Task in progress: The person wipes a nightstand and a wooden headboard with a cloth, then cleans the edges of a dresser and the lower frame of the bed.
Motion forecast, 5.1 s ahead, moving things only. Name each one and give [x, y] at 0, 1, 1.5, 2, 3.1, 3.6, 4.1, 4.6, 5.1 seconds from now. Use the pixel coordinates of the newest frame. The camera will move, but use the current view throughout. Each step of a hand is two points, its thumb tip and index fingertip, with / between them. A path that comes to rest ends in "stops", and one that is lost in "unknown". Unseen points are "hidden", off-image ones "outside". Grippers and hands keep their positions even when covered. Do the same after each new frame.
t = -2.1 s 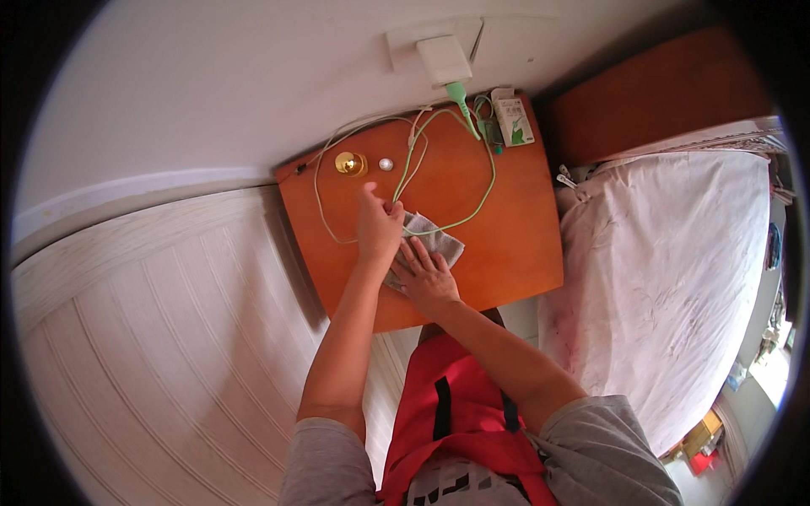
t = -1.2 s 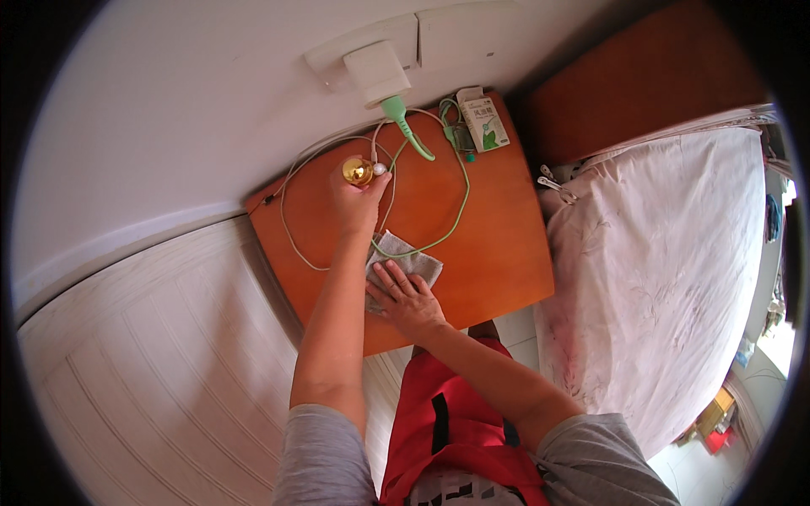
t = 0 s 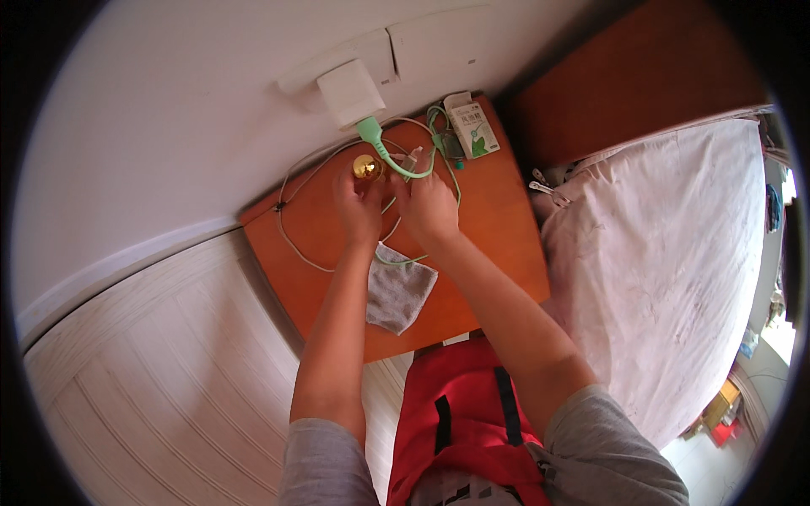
grey cleaning cloth: [399, 288] [399, 288] [387, 284] [405, 287] [329, 312] [499, 268] [426, 303] [348, 310] [329, 344]
gold-capped bottle: [366, 168] [383, 163] stops
green charging cable: [437, 190] [437, 190] [437, 190] [426, 212] [369, 196] [354, 184] [362, 201] stops
white charging cable: [327, 209] [327, 209] [344, 205] [366, 194] [332, 190] [324, 185] [321, 203] stops
left hand: [372, 180]/[356, 163] [392, 191]/[362, 170] [325, 252]/[286, 249] [380, 235]/[353, 219] [309, 205]/[298, 178] [280, 204]/[275, 206] [285, 242]/[278, 238] [334, 390]/[330, 384] [361, 406]/[357, 400]
right hand: [390, 179]/[405, 166] [466, 188]/[479, 168] [387, 329]/[381, 304] [398, 331]/[392, 301] [333, 351]/[310, 321] [487, 294]/[494, 257] [436, 332]/[418, 310] [363, 335]/[337, 313] [342, 370]/[324, 363]

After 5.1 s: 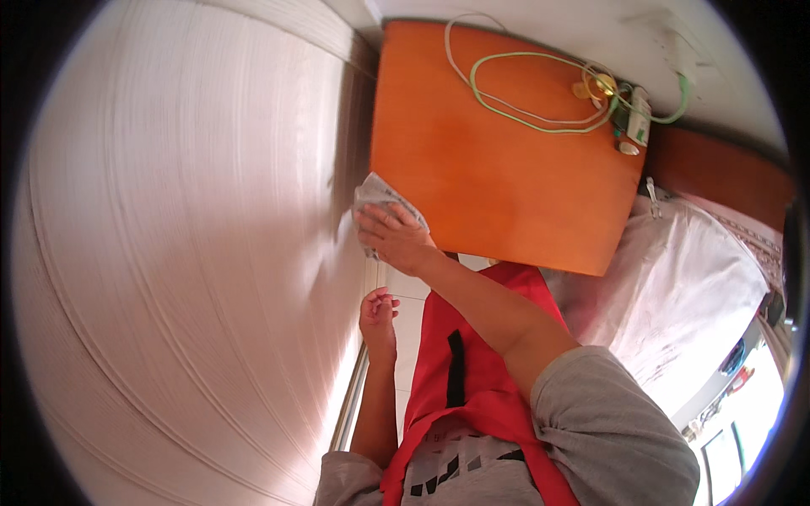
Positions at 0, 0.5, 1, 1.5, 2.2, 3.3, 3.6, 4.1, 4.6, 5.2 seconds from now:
grey cleaning cloth: [385, 213] [531, 263] [586, 340] [690, 367] hidden hidden hidden hidden hidden hidden
left hand: [378, 301]/[375, 292] [403, 312]/[401, 303] [510, 302]/[506, 283] [571, 278]/[574, 272] [512, 195]/[515, 191] unknown
right hand: [372, 251]/[354, 233] [531, 286]/[514, 271] [600, 339]/[591, 308] [716, 361]/[710, 333] unknown

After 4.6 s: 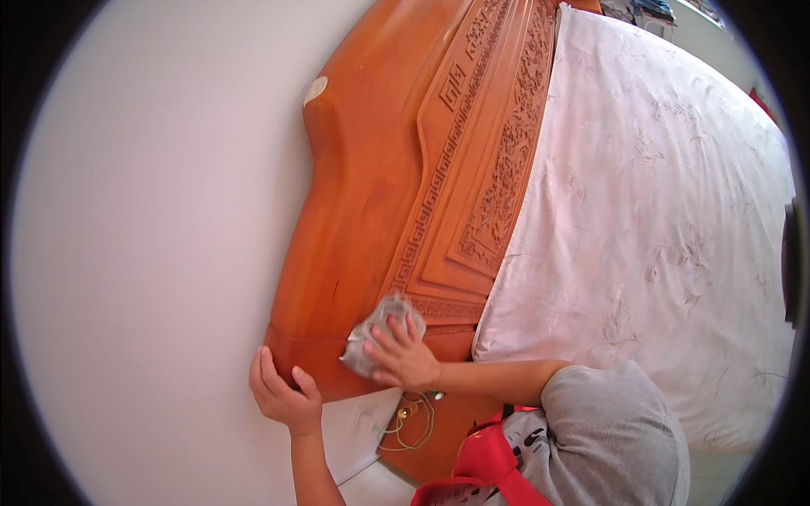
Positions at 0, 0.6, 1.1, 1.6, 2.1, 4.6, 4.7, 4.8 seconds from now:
grey cleaning cloth: [382, 335] [346, 348] [391, 351] [451, 340] [382, 337] [444, 325] [438, 323] [434, 315]
left hand: [280, 369]/[255, 353] [265, 369]/[258, 347] [277, 361]/[257, 346] [280, 350]/[260, 341] [276, 362]/[258, 349] [440, 331]/[440, 323] [435, 329]/[435, 321] [433, 324]/[431, 316]
right hand: [366, 351]/[357, 320] [335, 371]/[330, 342] [377, 364]/[386, 336] [449, 333]/[456, 325] [369, 337]/[353, 338] unknown

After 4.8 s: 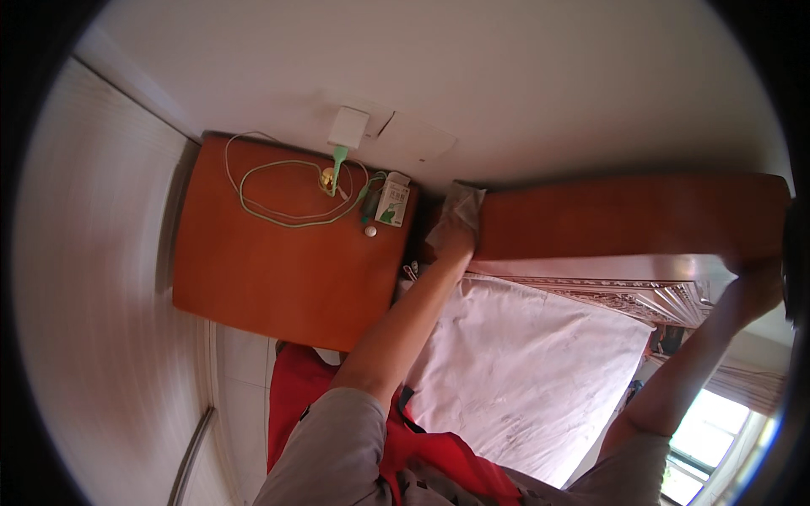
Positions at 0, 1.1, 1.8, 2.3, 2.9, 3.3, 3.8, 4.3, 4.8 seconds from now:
grey cleaning cloth: [459, 215] hidden [428, 228] [588, 200] [589, 217] [430, 235] [410, 244] [533, 323] [728, 271]
left hand: [451, 216]/[451, 206] [263, 377]/[264, 368] [228, 373]/[230, 365] [212, 321]/[218, 312] [195, 338]/[201, 332] [190, 373]/[193, 366] [206, 382]/[209, 374] [241, 300]/[250, 289] [768, 287]/[774, 270]

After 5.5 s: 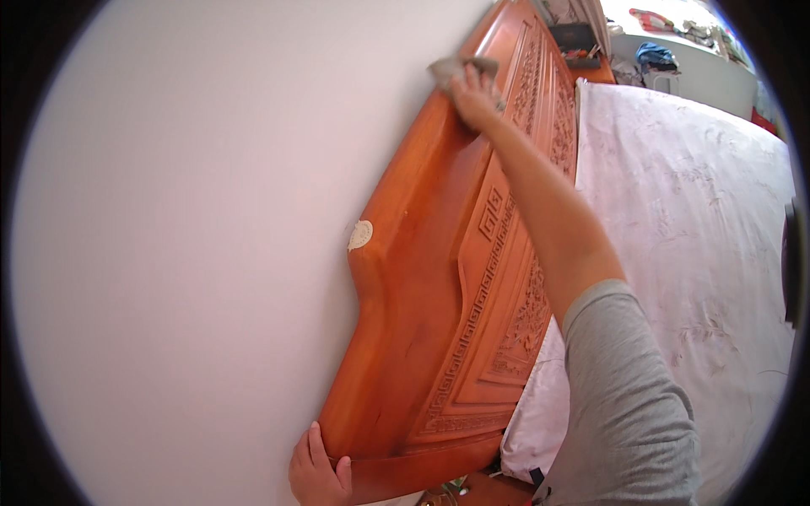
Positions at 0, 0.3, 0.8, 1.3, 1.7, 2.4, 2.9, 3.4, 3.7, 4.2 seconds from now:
grey cleaning cloth: [463, 76] [478, 153] [527, 172] [464, 388] [536, 210] [550, 250] [452, 375] [504, 242] [490, 401] [519, 375]
left hand: [336, 457]/[304, 428] [332, 458]/[297, 429] [330, 455]/[295, 428] [326, 461]/[284, 435] [328, 457]/[286, 431] [324, 454]/[277, 434] [329, 452]/[283, 431] [317, 452]/[280, 429] [307, 453]/[272, 429] [315, 446]/[283, 421]
right hand: [442, 85]/[455, 69] [457, 182]/[467, 151] [498, 181]/[513, 168] [444, 398]/[455, 371] [522, 213]/[528, 197] [532, 249]/[540, 234] [439, 395]/[439, 370] [485, 258]/[490, 233] [462, 424]/[473, 402] [508, 380]/[518, 370]

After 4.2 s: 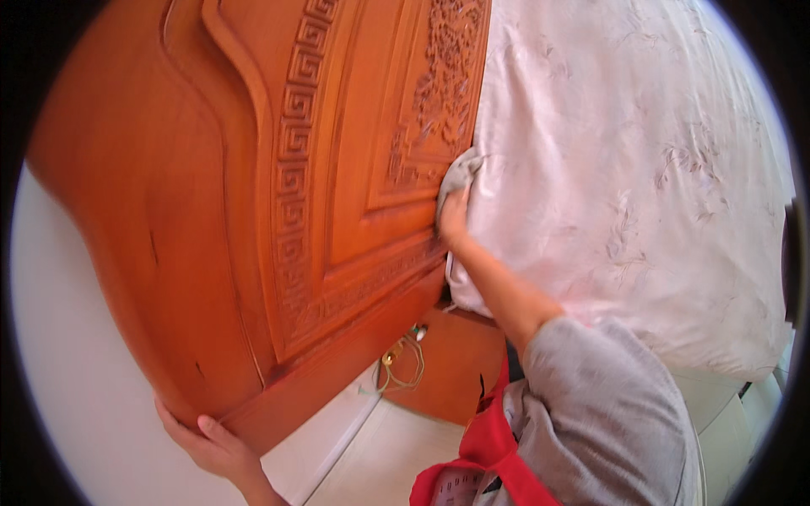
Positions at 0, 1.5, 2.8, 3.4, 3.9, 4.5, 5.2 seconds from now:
grey cleaning cloth: [458, 180] [443, 260] [425, 355] [601, 420] [587, 430] [576, 444] [652, 447]
left hand: [186, 416]/[149, 392] [180, 404]/[144, 384] [174, 373]/[133, 347] [177, 303]/[123, 312] [610, 407]/[622, 403] [701, 365]/[705, 358] [724, 339]/[723, 333]
right hand: [443, 188]/[456, 172] [432, 276]/[431, 256] [427, 361]/[419, 354] [604, 419]/[606, 410] [597, 428]/[599, 421] [587, 440]/[589, 435] [658, 445]/[658, 441]

